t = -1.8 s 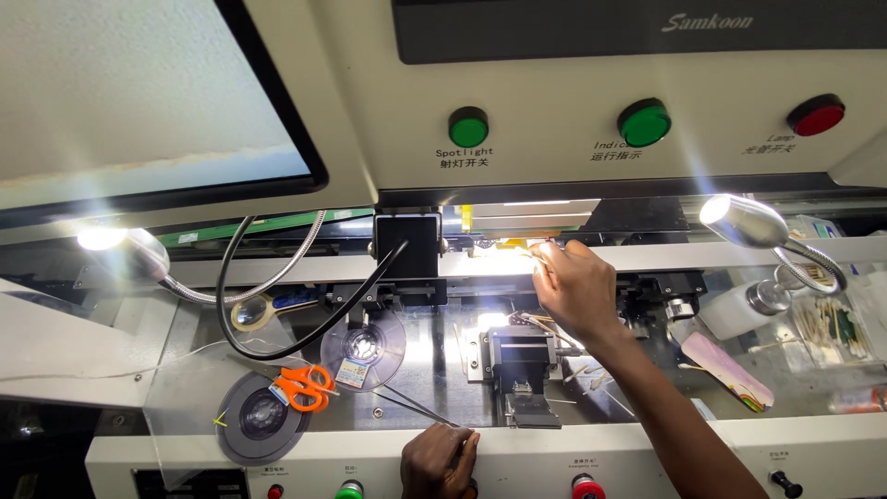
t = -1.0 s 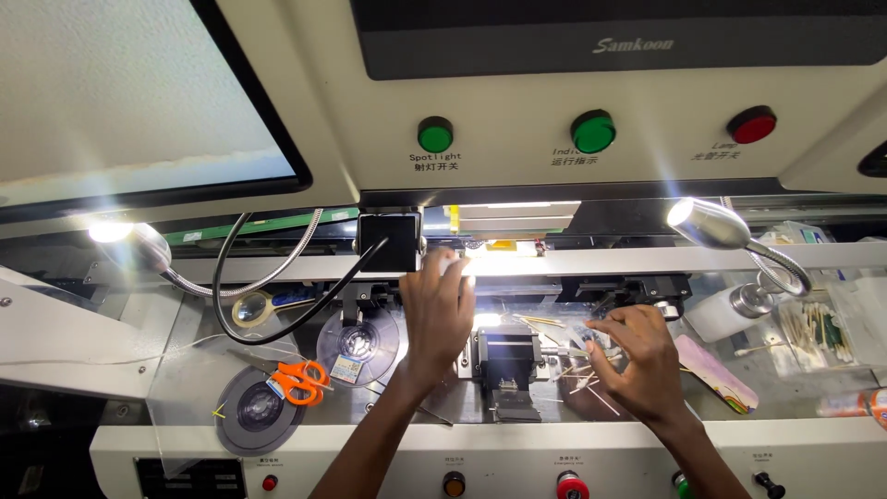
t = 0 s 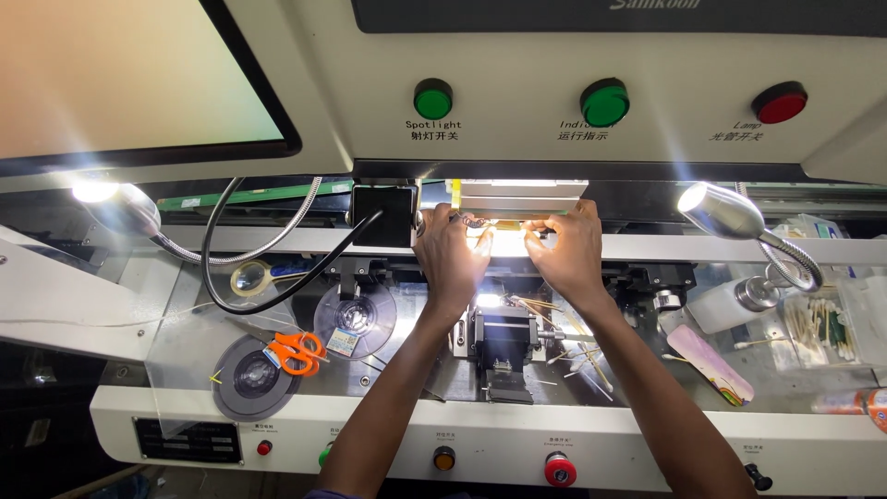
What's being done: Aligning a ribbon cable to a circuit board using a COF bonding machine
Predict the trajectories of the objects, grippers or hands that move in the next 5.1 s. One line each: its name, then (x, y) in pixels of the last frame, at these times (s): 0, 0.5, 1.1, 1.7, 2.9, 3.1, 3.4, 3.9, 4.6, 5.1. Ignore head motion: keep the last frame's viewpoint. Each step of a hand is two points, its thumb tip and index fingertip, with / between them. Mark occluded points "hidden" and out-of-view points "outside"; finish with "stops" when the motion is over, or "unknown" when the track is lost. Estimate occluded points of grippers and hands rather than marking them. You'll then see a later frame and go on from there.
right hand: (531, 237)/(535, 235) (533, 236)/(540, 237) (529, 234)/(538, 237) (522, 236)/(526, 230) (565, 292)/(567, 297) (585, 319)/(586, 318) (573, 271)/(573, 274) (521, 222)/(538, 221) stops

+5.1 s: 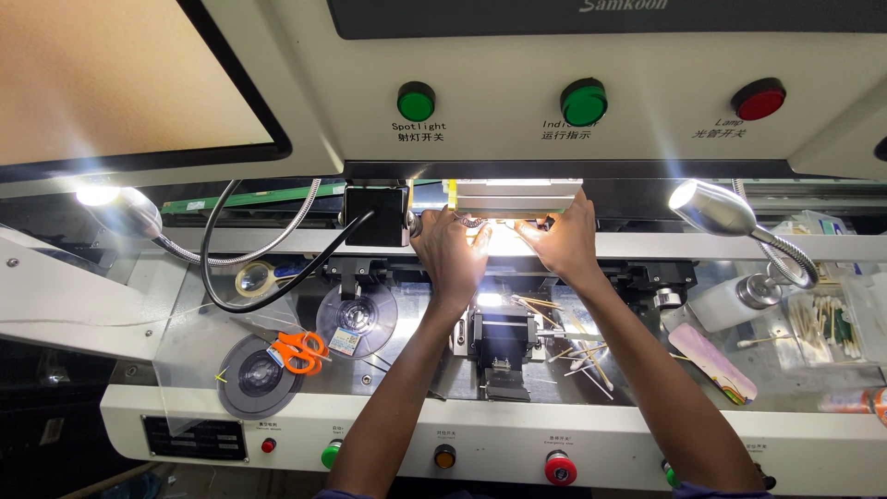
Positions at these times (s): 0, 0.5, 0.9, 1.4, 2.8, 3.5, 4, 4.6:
right hand: (519, 222)/(531, 219) (513, 223)/(525, 210) (514, 220)/(529, 208) (515, 220)/(528, 199) (524, 221)/(537, 221) (517, 220)/(528, 202) (517, 223)/(529, 206) (527, 227)/(543, 229)

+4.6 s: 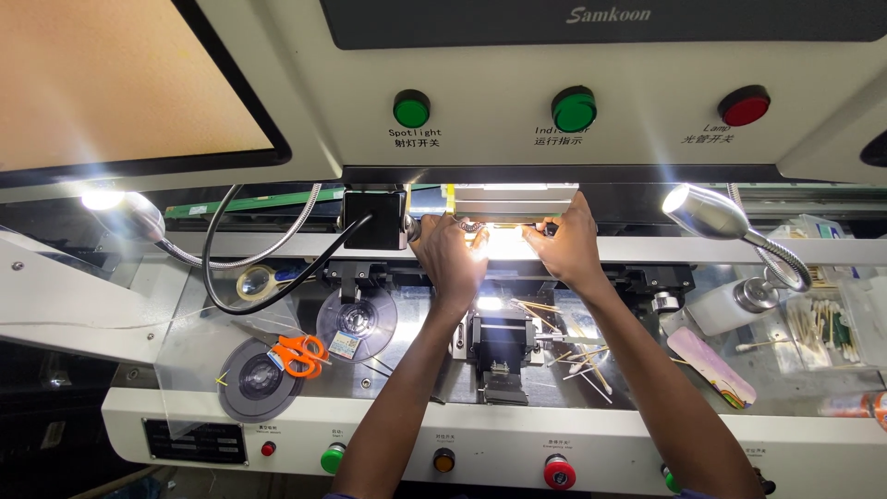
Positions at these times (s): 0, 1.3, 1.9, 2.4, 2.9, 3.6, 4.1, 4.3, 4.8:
long green circuit board: (280, 200) (280, 200) (280, 200) (308, 194) (302, 193) (325, 223) (330, 236) (333, 238) (339, 238)
left hand: (485, 232)/(472, 228) (479, 237)/(470, 234) (406, 204)/(390, 191) (380, 194)/(382, 178) (379, 200)/(377, 195) (367, 215)/(375, 222) (362, 226)/(377, 231) (370, 230)/(376, 239) (374, 239)/(372, 232)
right hand: (524, 231)/(540, 233) (523, 303)/(519, 300) (543, 202)/(548, 191) (464, 195)/(465, 179) (515, 223)/(515, 204) (531, 219)/(533, 192) (530, 229)/(528, 224) (530, 237)/(529, 225) (532, 239)/(528, 231)

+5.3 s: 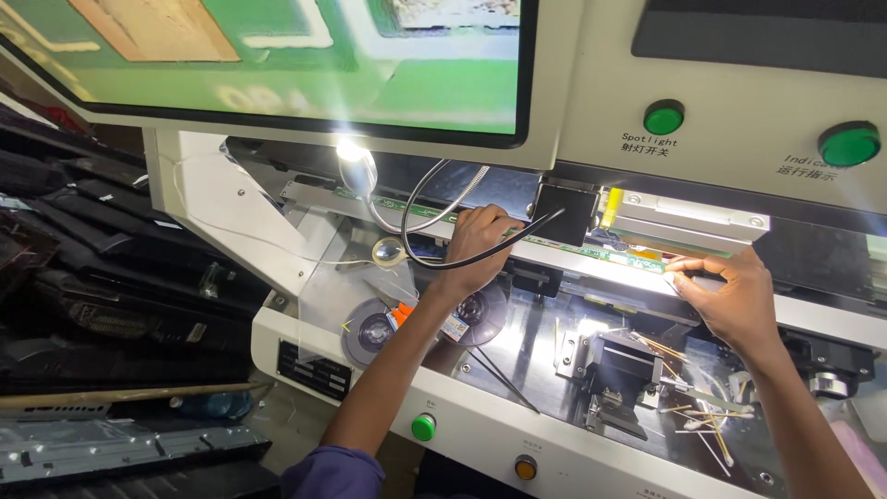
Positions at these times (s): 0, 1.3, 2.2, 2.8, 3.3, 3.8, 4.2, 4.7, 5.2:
left hand: (506, 236)/(522, 226) (616, 256)/(609, 257) (615, 256)/(604, 258) (613, 259)/(608, 254) (613, 260)/(608, 254) (616, 259)/(613, 248) (612, 261)/(611, 248) stops

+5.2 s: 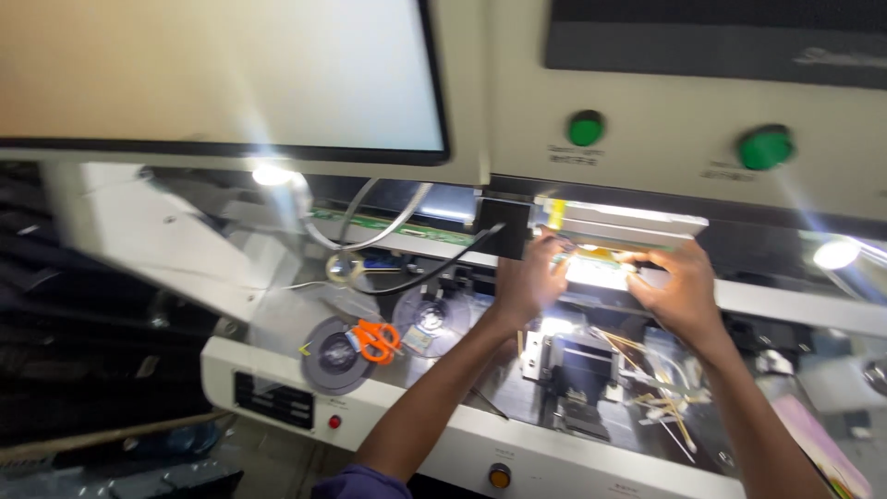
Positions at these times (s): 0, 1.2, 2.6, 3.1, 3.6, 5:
black microscope camera with cable: (502, 229) (502, 229) (502, 229) (508, 224) (580, 240) (648, 233)
left hand: (565, 260)/(566, 248) (573, 257)/(570, 249) (566, 274)/(576, 270) (580, 269)/(565, 277) (567, 265)/(560, 255) (564, 267)/(570, 257)

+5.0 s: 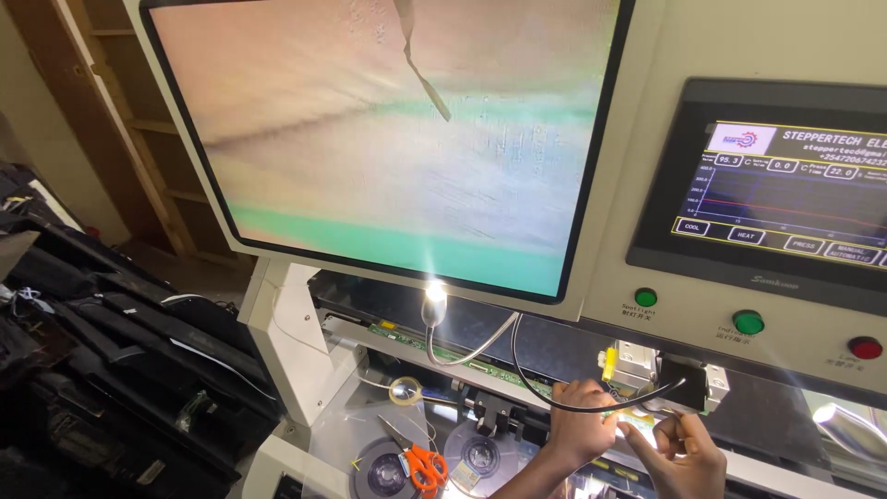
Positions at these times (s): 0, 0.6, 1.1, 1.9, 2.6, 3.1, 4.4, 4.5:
right hand: (624, 426)/(662, 449) (638, 416)/(663, 447) (637, 417)/(660, 443) (637, 414)/(656, 441) (628, 414)/(648, 438) (629, 414)/(653, 444) (631, 418)/(647, 436) (632, 418)/(646, 433)

